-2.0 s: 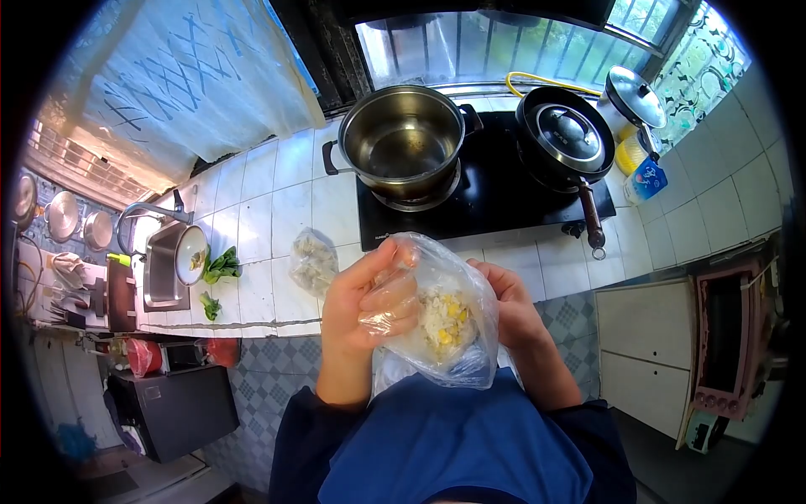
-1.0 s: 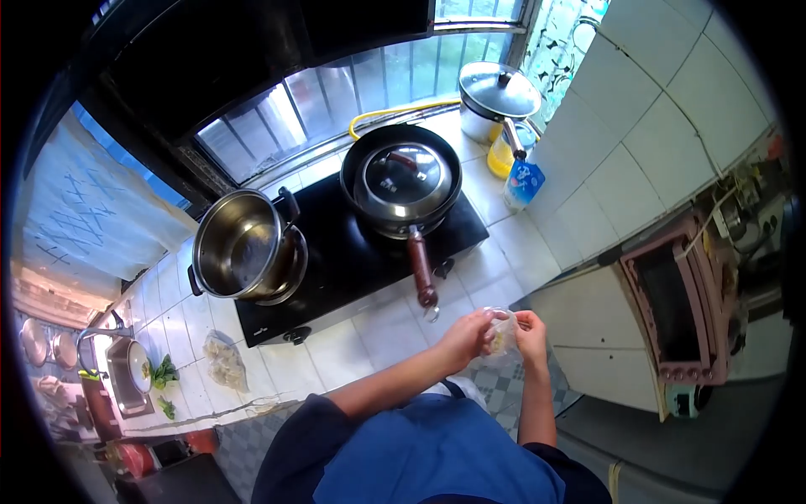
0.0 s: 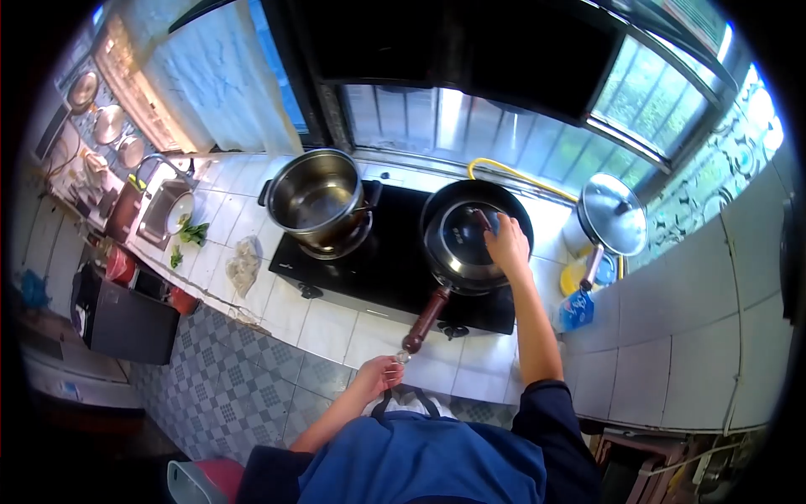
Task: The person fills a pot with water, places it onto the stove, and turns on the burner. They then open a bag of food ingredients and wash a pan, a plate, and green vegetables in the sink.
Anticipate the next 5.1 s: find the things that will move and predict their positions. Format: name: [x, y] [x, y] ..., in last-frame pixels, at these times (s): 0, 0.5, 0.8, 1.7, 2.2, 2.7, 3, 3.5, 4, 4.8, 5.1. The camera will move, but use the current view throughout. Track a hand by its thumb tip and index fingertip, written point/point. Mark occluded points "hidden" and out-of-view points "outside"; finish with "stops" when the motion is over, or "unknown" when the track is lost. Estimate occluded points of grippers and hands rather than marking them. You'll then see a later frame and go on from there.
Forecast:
domed steel lid with brown handle: [476, 239] [479, 231] [473, 185] [408, 167] [410, 168] [410, 168] [410, 168] hidden hidden hidden hidden
black pan with wooden handle: [476, 236] [476, 236] [476, 236] [476, 236] [476, 236] [476, 234] [473, 253] [350, 231] [166, 277] [129, 245] [140, 223]
left hand: [391, 363]/[398, 361] [328, 345]/[337, 342] [298, 326]/[305, 324] [282, 315]/[289, 313] [302, 323]/[312, 321] [432, 317]/[437, 324] [426, 340]/[422, 339] [236, 373]/[251, 367] [145, 355]/[149, 346] [116, 278]/[118, 278] [121, 252]/[123, 252]
right hand: [491, 234]/[502, 218] [484, 211]/[493, 212] [486, 142]/[497, 144] [416, 152]/[418, 155] [419, 124]/[422, 129] [481, 283]/[477, 296] [430, 320]/[416, 315] [238, 347]/[246, 334] [143, 345]/[145, 343] [117, 278]/[118, 280] [119, 246]/[124, 247]

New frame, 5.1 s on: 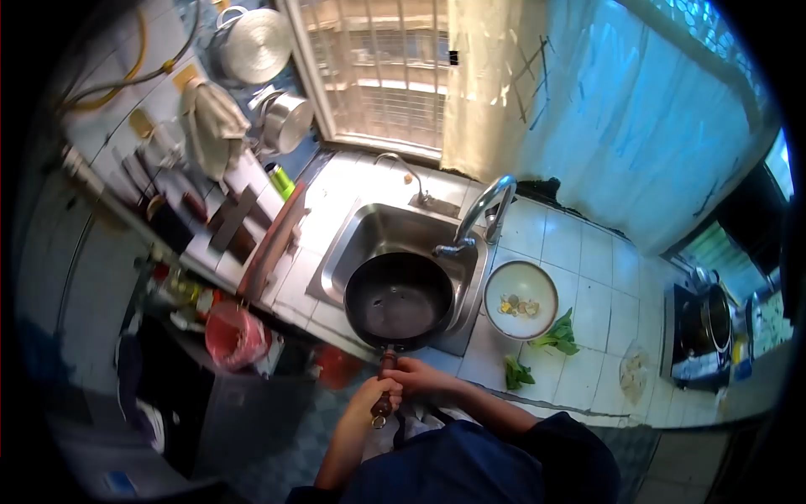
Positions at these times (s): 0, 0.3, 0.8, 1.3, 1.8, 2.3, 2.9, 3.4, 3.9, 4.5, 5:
black pan with wooden handle: [398, 301] [392, 258] [411, 234] [413, 243] [406, 244] stops
left hand: [397, 385]/[395, 381] [379, 342]/[377, 338] [388, 338]/[384, 335] [388, 349]/[384, 344] [388, 350]/[386, 345] [389, 356]/[386, 349] [381, 349]/[378, 344] [380, 356]/[376, 352] [387, 356]/[384, 351] [376, 354]/[376, 348] [382, 351]/[381, 346]
right hand: [391, 373]/[393, 371] [505, 238]/[502, 243] [503, 193]/[499, 198] [418, 292]/[426, 290] [412, 291]/[424, 293] [413, 268]/[424, 255] [402, 279]/[407, 263] [415, 287]/[416, 266] [382, 257]/[381, 257] [403, 293]/[401, 273] [457, 222]/[461, 215]

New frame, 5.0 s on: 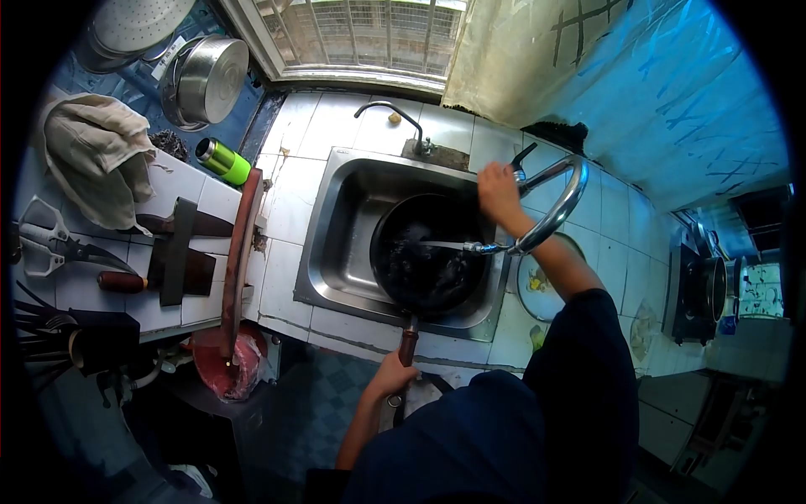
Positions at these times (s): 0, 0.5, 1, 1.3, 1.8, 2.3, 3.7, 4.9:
black pan with wooden handle: [428, 253] [395, 244] [408, 254] [404, 261] [351, 269] [469, 373] [619, 349] [618, 346]
white plate with brown rim: [544, 280] [544, 280] [544, 280] [544, 280] [544, 280] [544, 280] [544, 280] [350, 387]
pile of food scraps: [539, 280] [539, 280] [539, 280] [539, 280] [539, 280] [539, 280] [539, 280] [350, 387]
left hand: [417, 373]/[412, 364] [382, 352]/[371, 343] [372, 358]/[363, 349] [375, 376]/[363, 364] [354, 385]/[346, 375] [378, 479]/[379, 464] [561, 353]/[555, 349] [303, 437]/[313, 422]
right hand: [481, 189]/[484, 179] [507, 168]/[523, 157] [434, 254]/[411, 247] [431, 283]/[411, 273] [365, 320]/[344, 307] [386, 368]/[378, 351] [603, 344]/[611, 332] [376, 424]/[371, 410]

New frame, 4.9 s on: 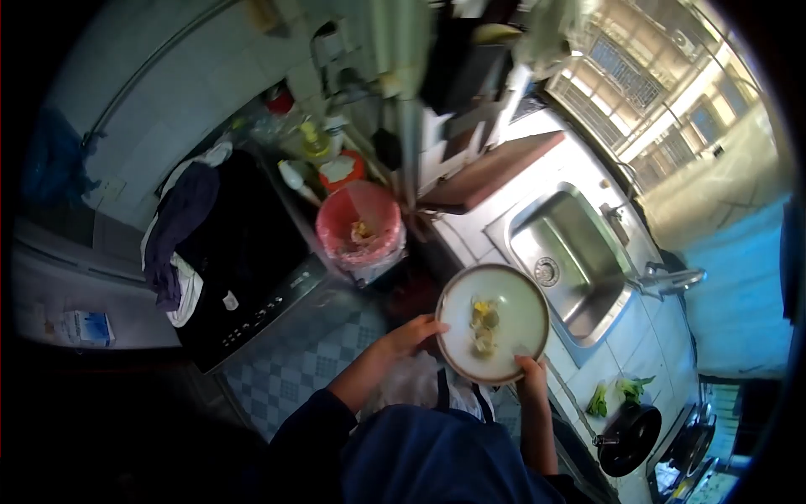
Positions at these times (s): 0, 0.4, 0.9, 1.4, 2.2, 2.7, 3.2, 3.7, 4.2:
white plate with brown rim: [492, 324] [381, 273] [341, 276] [329, 249] [330, 259] [382, 301] [514, 305] [571, 295] [582, 274]
pile of food scraps: [484, 326] [378, 280] [337, 288] [345, 222] [361, 224] [361, 224] [361, 224] hidden hidden
left hand: [446, 333]/[456, 327] [349, 307]/[359, 284] [305, 296]/[319, 278] [301, 244]/[315, 245] [302, 259]/[316, 257] [341, 306]/[367, 299] [510, 315]/[519, 310] [578, 305]/[573, 296] [589, 282]/[587, 269]
right hand: [519, 360]/[515, 348] [400, 300]/[399, 297] [330, 293]/[317, 279] [344, 223]/[341, 210] [350, 235]/[354, 229] [438, 268]/[434, 273] [660, 335]/[655, 332] [666, 262]/[661, 264] [623, 287]/[619, 282]

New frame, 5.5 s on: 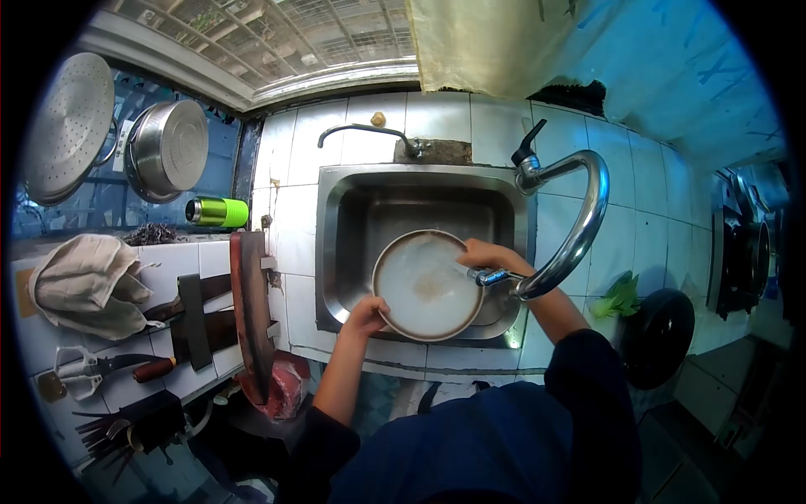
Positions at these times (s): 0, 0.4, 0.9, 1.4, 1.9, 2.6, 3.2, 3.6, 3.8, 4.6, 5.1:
white plate with brown rim: [428, 285] [433, 280] [445, 256] [432, 272] [434, 289] [431, 291] [417, 287] [429, 271] [432, 256] [442, 248] [422, 261]
left hand: [387, 303]/[399, 289] [425, 238]/[402, 224] [437, 289]/[437, 260] [464, 263]/[449, 229] [438, 243]/[423, 241] [425, 249]/[414, 239] [463, 261]/[469, 238] [441, 267]/[430, 241] [453, 296]/[461, 275] [414, 272]/[407, 247] [384, 282]/[382, 283]
right hand: [456, 264]/[460, 262] [472, 293]/[476, 288] [479, 271]/[481, 257] [472, 293]/[472, 286] [473, 308]/[472, 296] [471, 311]/[469, 299] [467, 295]/[464, 282] [470, 284]/[469, 281] [469, 274]/[471, 264] [469, 265]/[470, 261] [455, 264]/[453, 260]

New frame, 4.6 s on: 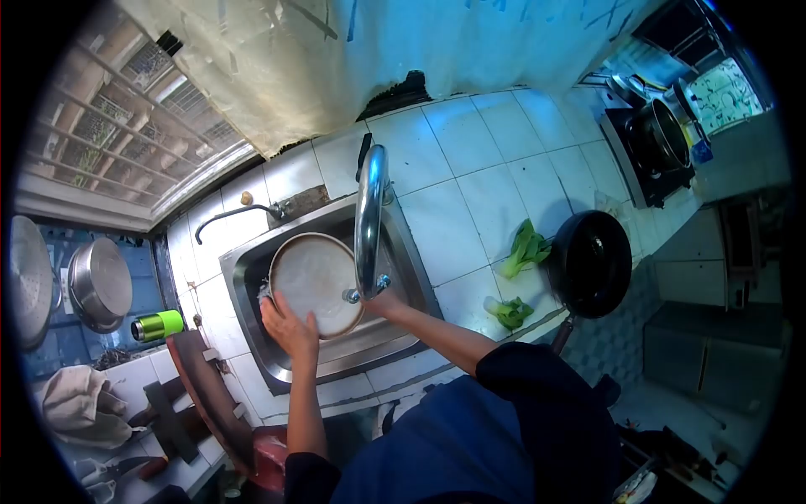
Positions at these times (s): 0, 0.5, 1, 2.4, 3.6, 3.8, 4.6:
white plate with brown rim: [317, 285] [316, 302] [289, 323] [470, 196] [462, 197] stops
small bok choy: [509, 311] [509, 311] [509, 311] [509, 311] hidden hidden [334, 307]
left hand: [312, 314]/[294, 296] [295, 333]/[295, 335] [280, 342]/[272, 346] [341, 278]/[343, 277] [315, 278]/[327, 263] [328, 274]/[336, 269] [324, 305]/[313, 293]
right hand: [348, 289]/[352, 285] [349, 293]/[348, 290] [304, 333]/[310, 323] [497, 223]/[499, 218] [318, 279]/[322, 273] [319, 275]/[323, 266] [323, 307]/[313, 292]

